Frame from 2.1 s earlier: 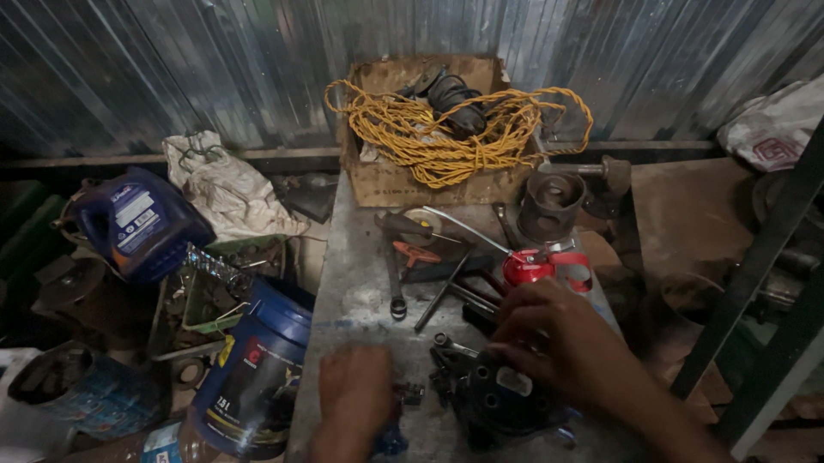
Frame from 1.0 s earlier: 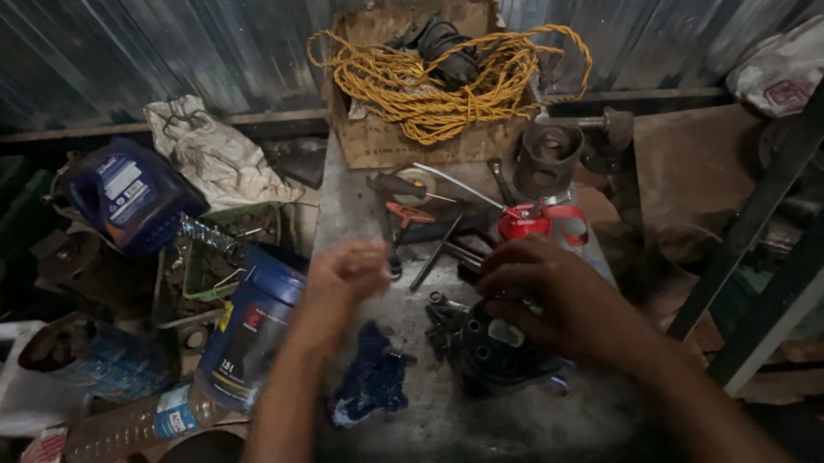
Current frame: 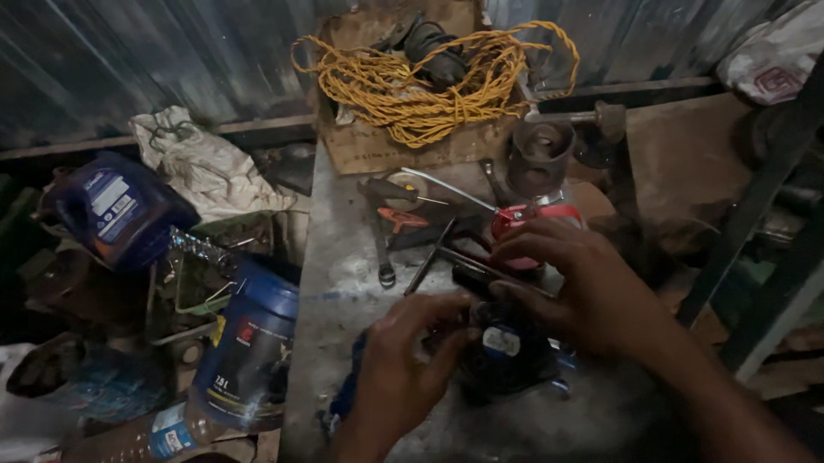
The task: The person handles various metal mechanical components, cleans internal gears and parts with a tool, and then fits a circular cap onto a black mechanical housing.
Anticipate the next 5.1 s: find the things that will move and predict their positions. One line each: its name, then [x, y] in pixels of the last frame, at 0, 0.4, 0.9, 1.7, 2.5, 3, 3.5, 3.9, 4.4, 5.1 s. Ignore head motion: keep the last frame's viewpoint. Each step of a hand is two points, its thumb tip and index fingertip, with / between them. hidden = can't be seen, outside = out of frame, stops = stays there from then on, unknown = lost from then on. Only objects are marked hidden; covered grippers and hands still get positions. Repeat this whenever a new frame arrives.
left hand: [465, 333]/[459, 298] [468, 339]/[474, 314] [472, 332]/[468, 320] [486, 350]/[472, 328] [418, 350]/[412, 322] [396, 339]/[402, 324] [463, 362]/[469, 330] [477, 375]/[482, 354] [478, 373]/[480, 356] [454, 354]/[473, 331]
right hand: [498, 292]/[496, 259] [503, 287]/[503, 261] [507, 285]/[510, 259] [510, 286]/[511, 259] [519, 283]/[517, 257] [520, 278]/[521, 253] [521, 277]/[522, 250] [522, 275]/[524, 249] [518, 277]/[523, 251] [669, 150]/[671, 154]

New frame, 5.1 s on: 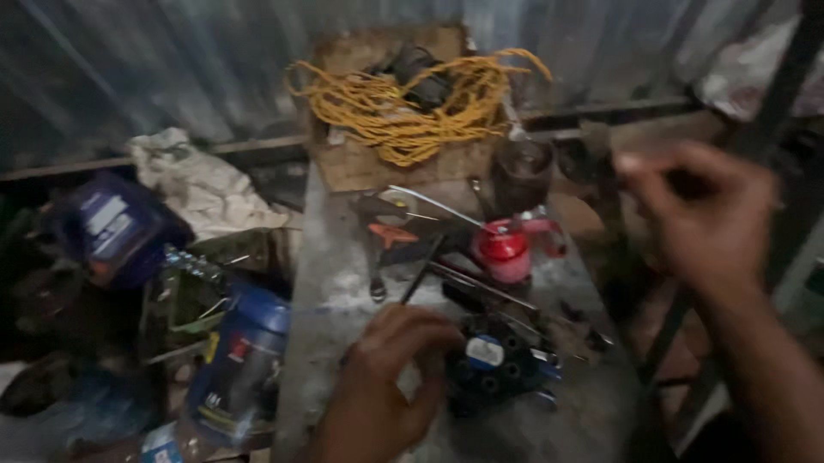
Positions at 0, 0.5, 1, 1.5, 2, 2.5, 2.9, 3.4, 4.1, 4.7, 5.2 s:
left hand: [431, 363]/[448, 339] [419, 359]/[412, 332] [405, 327]/[400, 316] [442, 332]/[441, 316] [400, 342]/[406, 330] [412, 341]/[415, 332] [406, 341]/[413, 331] [397, 342]/[396, 320] [475, 374]/[487, 356] [483, 395]/[491, 376] [492, 394]/[492, 358]
right hand: [622, 163]/[624, 167] [547, 227]/[557, 230] [522, 255]/[526, 250] [473, 347]/[457, 323] [537, 338]/[520, 320] [517, 350]/[509, 335] [507, 351]/[511, 337] [499, 354]/[505, 330] [513, 345]/[513, 328] [504, 343]/[521, 332] [508, 347]/[514, 330]

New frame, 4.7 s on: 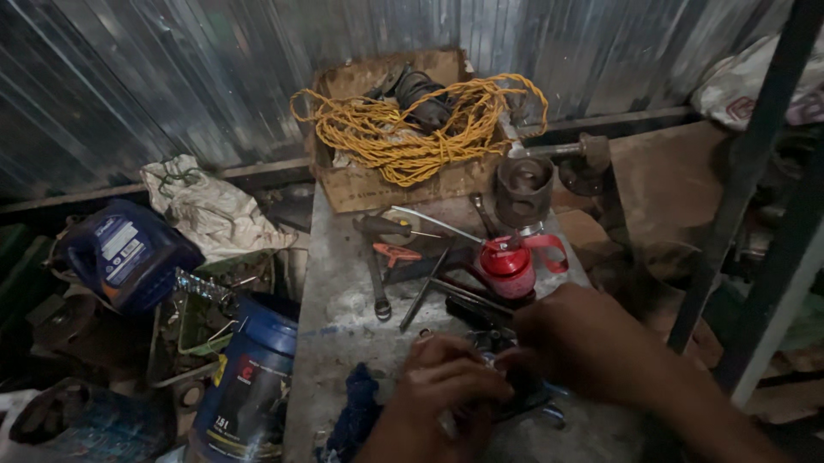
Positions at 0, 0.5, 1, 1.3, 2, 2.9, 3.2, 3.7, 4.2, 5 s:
left hand: [494, 417]/[502, 397] [503, 416]/[503, 379] [506, 415]/[502, 391] [492, 415]/[496, 387] [501, 416]/[508, 385] [503, 421]/[508, 392] [473, 403]/[482, 369] [430, 386]/[428, 368] [433, 384]/[429, 368] [521, 381]/[521, 353]
right hand: [515, 363]/[531, 352] [519, 368]/[525, 351] [520, 373]/[508, 353] [516, 372]/[519, 355] [518, 365]/[509, 353] [517, 363]/[517, 344] [509, 364]/[510, 344] [524, 371]/[516, 352] [521, 370]/[519, 351] [529, 349]/[534, 317]

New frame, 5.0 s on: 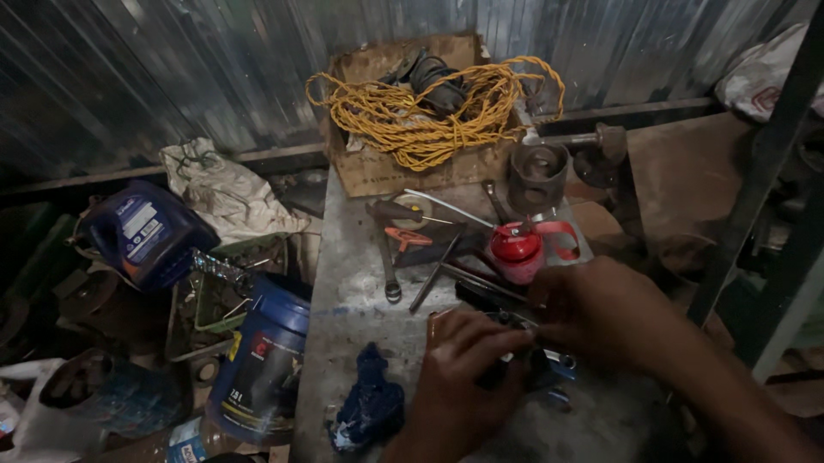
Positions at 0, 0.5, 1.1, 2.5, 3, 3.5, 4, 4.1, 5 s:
black mechanical housing with round labelled cap: [507, 363] [507, 363] [507, 363] [507, 363] [507, 363] [507, 363] [507, 363] [507, 363] [518, 315]
left hand: [524, 366]/[525, 338] [539, 392]/[518, 331] [519, 382]/[517, 347] unknown
right hand: [533, 335]/[540, 305] [534, 304]/[548, 290] [518, 312]/[516, 294] [507, 335]/[496, 320] [495, 331]/[489, 311] [570, 370]/[562, 350] [698, 310]/[679, 290] [687, 324]/[671, 302] [586, 349]/[562, 316]

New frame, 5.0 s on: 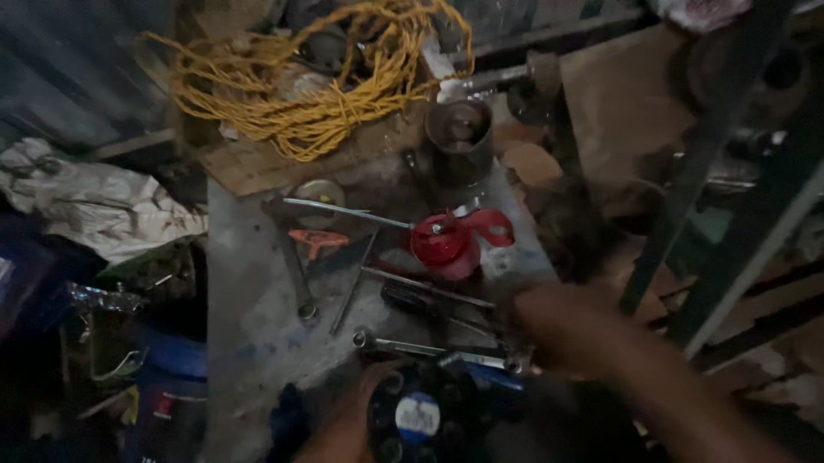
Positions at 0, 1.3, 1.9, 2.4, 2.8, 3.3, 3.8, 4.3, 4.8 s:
black mechanical housing with round labelled cap: [425, 414] outside hidden hidden outside outside outside outside [384, 460]
blue-handled pliers: [496, 376] [496, 376] [496, 376] [496, 376] [496, 376] [411, 370] [415, 378] [427, 452] [427, 452]
silver ring spanner: [435, 351] [435, 351] [435, 351] [435, 351] [435, 351] [404, 368] [345, 400] outside outside
left hand: [408, 440]/[403, 367] outside/[401, 353] outside/[375, 384] outside/[290, 446] outside/[254, 415] [273, 453]/[224, 397] [276, 454]/[227, 396] outside/[336, 404] outside/[401, 375]
right hand: [532, 358]/[502, 317] [481, 430]/[449, 319] outside/[386, 385] outside/[322, 373] [491, 445]/[454, 425] [467, 385]/[453, 337] [484, 374]/[474, 314] [446, 406]/[437, 393] [449, 326]/[458, 332]

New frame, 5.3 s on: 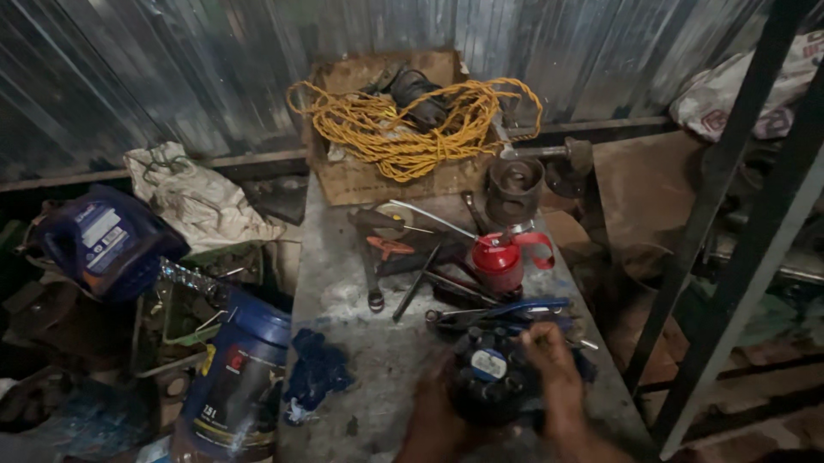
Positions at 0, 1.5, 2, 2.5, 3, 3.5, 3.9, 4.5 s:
dark metal bolt: hidden hidden [460, 321] [462, 321] [480, 321] [501, 333] stops
left hand: [508, 417]/[477, 348] [428, 327]/[425, 314] [433, 307]/[432, 301] [440, 316]/[439, 308] [462, 315]/[461, 308] [491, 336]/[489, 328] [494, 335]/[490, 324] [485, 337]/[488, 324]
right hand: [527, 337]/[531, 342] [493, 342]/[485, 319] [505, 347]/[495, 330] [508, 351]/[485, 327] [505, 345]/[496, 318] [518, 326]/[515, 306] [523, 333]/[520, 313] [520, 337]/[518, 316]

